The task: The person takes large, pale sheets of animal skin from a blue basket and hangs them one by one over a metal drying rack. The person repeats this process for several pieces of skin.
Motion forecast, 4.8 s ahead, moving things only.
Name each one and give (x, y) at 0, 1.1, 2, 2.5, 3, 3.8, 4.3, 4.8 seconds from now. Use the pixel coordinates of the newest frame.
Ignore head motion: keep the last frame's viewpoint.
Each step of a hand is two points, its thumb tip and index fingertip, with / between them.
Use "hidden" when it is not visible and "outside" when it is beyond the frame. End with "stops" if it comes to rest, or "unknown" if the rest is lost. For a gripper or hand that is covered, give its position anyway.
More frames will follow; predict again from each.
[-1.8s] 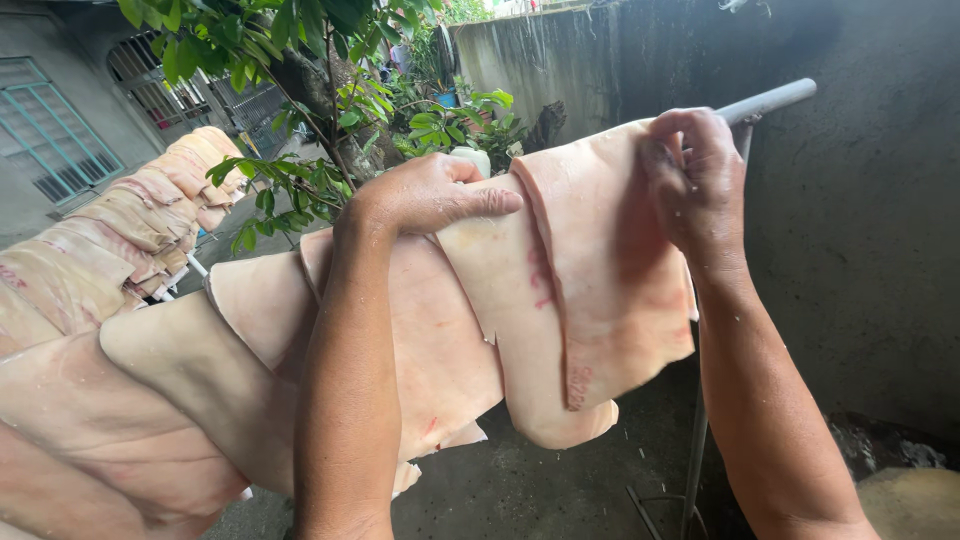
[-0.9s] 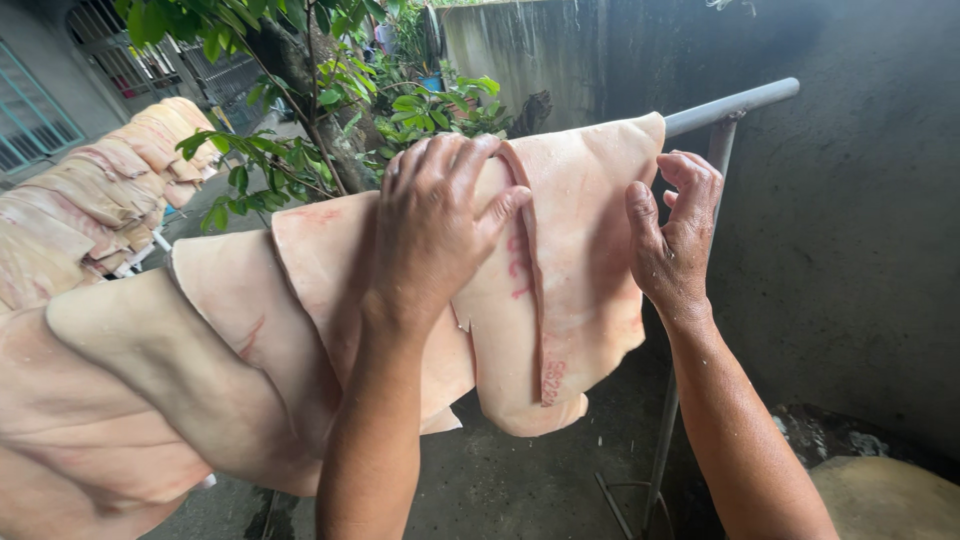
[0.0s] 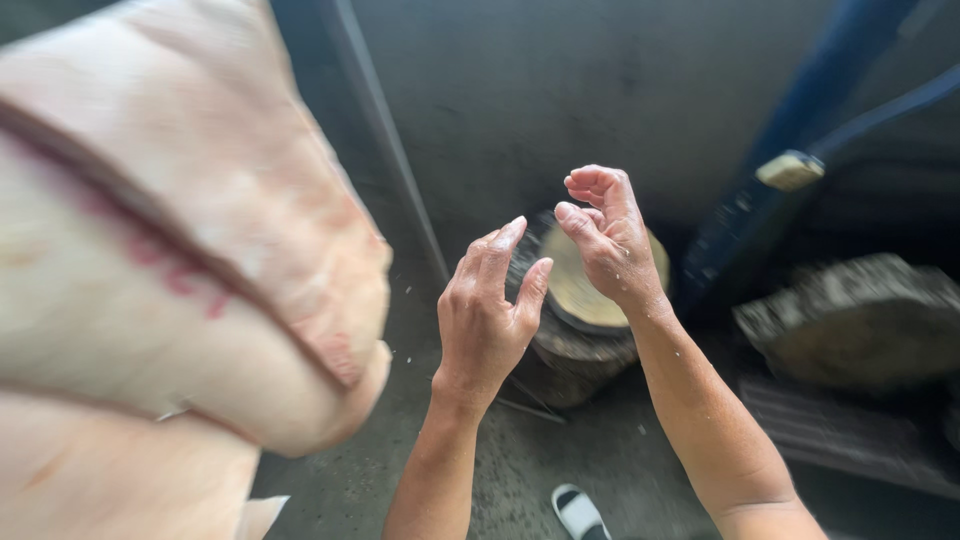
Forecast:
left hand: (547, 263)/(523, 222) outside outside outside outside outside outside outside
right hand: (563, 210)/(574, 181) outside outside outside outside unknown

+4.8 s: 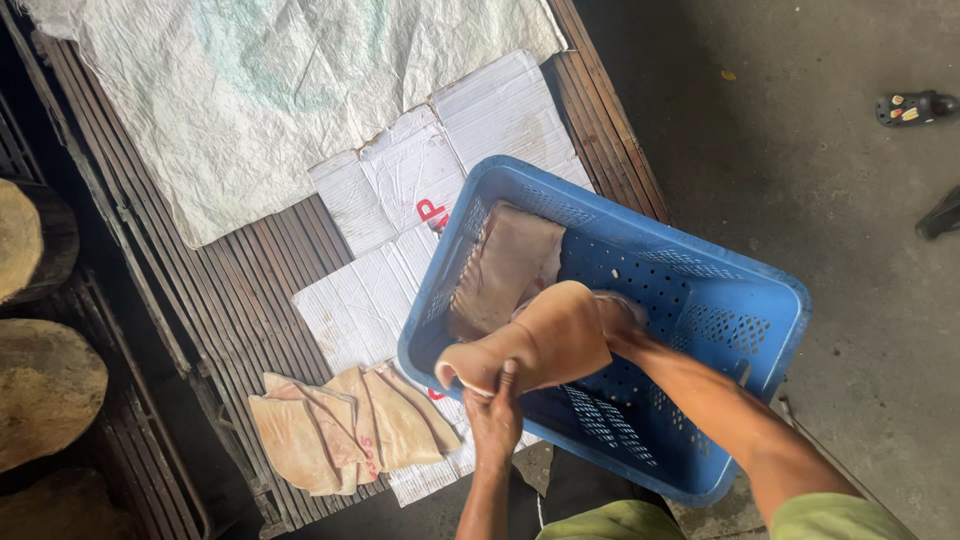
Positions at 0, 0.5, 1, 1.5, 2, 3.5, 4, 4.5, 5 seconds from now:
rectangular skin sheet with large red stamp: (537, 345) (513, 343) (438, 453) outside outside hidden hidden hidden hidden
pale skin sheet with pointed corner: (618, 312) (678, 331) (595, 333) outside outside outside outside outside hidden
left hand: (510, 363)/(512, 357) (492, 379)/(496, 364) (434, 522)/(439, 494) outside outside unknown
right hand: (569, 325)/(556, 310) (703, 359)/(688, 317) (657, 387)/(609, 336) outside outside unknown

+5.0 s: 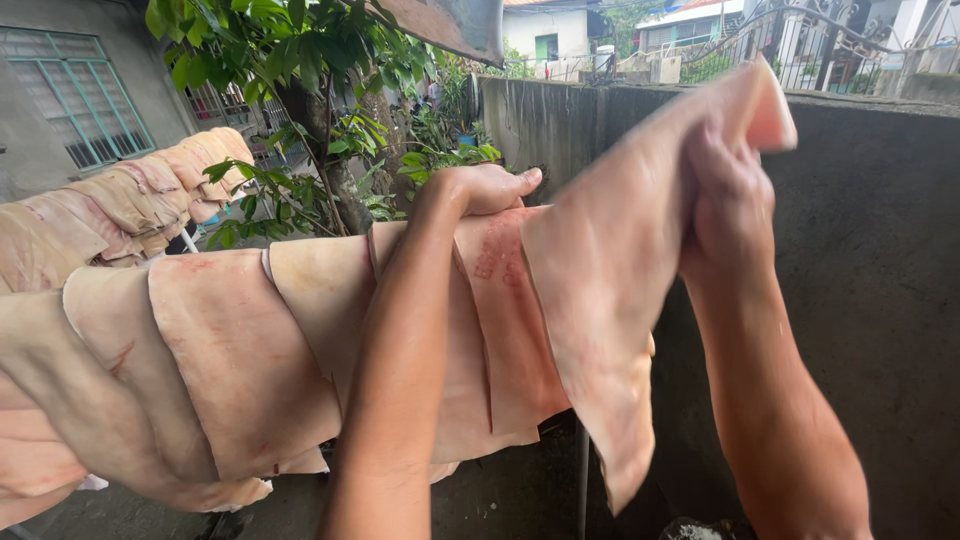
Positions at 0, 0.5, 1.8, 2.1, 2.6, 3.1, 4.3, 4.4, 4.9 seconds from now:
rectangular skin sheet with large red stamp: (513, 307) (537, 313) stops
pale skin sheet with pointed corner: (615, 270) (578, 254) (606, 168) (574, 146) (614, 285) (600, 292) (587, 299) (588, 293) (566, 296)
left hand: (534, 187)/(515, 206) (531, 186)/(520, 141) (535, 187)/(474, 126) (529, 141)/(493, 97) (521, 196)/(541, 185) (594, 237)/(562, 202) (566, 225)/(542, 188) (566, 238)/(542, 197) (586, 246)/(546, 187)
right hand: (706, 130)/(685, 117) (591, 108)/(601, 109) (621, 80)/(611, 61) (589, 43)/(578, 28) (636, 219)/(634, 212) (666, 215)/(648, 219) (594, 171)/(592, 184) (611, 185)/(612, 189) (636, 218)/(656, 194)

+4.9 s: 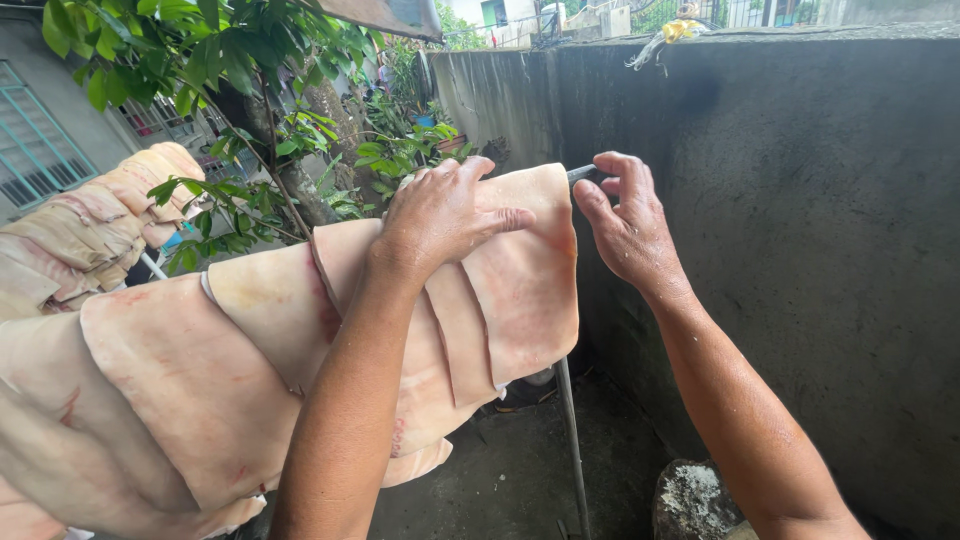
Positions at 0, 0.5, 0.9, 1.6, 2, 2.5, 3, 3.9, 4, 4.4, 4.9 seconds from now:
left hand: (532, 222)/(485, 165) (469, 205)/(424, 161) (504, 285)/(471, 222) outside/(594, 489) outside unknown
right hand: (579, 185)/(598, 157) (548, 200)/(575, 161) (544, 249)/(574, 194) outside/(696, 532) outside unknown

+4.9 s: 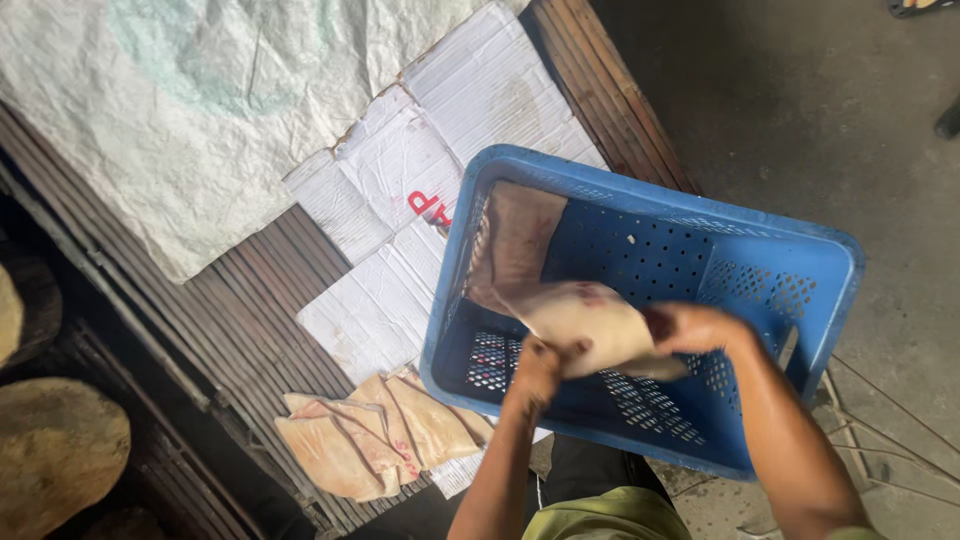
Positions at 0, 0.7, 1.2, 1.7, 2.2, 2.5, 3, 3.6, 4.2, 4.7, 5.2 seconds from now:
cream-yellow skin sheet: (585, 326) (524, 331) (543, 337) (528, 323) (549, 425) outside outside outside outside hidden hidden
long pale skin sheet with pink underside: (518, 240) (514, 224) (516, 228) (608, 285) (563, 369) outside outside outside outside hidden hidden
left hand: (581, 347)/(588, 336) (530, 345)/(517, 315) (546, 357)/(530, 315) (527, 364)/(521, 324) (562, 450)/(552, 387) outside outside outside outside unknown
right hand: (646, 344)/(638, 332) (497, 243)/(491, 240) (502, 264)/(500, 255) (626, 308)/(618, 307) (582, 405)/(563, 390) outside/(493, 522) outside outside outside unknown

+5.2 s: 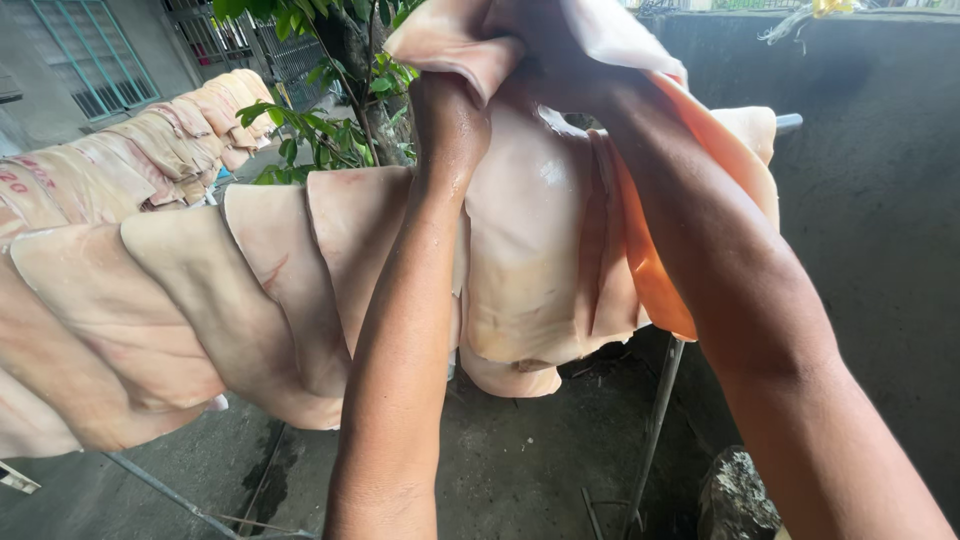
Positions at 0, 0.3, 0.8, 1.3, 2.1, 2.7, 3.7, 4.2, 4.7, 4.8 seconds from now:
cream-yellow skin sheet: (525, 225) (532, 240) (544, 242) (493, 186) stops
long pale skin sheet with pink underside: (720, 172) (641, 183) (646, 236) (638, 240) (623, 248) (652, 242) (673, 237) stops
left hand: (485, 73)/(502, 35) (482, 123)/(489, 108) (519, 96)/(486, 125) (670, 205)/(615, 88) (592, 154)/(568, 140) (597, 134)/(573, 125) (631, 202)/(624, 151) (639, 297)/(622, 235) (691, 437)/(687, 379) (704, 476)/(708, 416)
right hand: (542, 28)/(532, 41) (548, 14)/(536, 26) (631, 3)/(613, 18) unknown

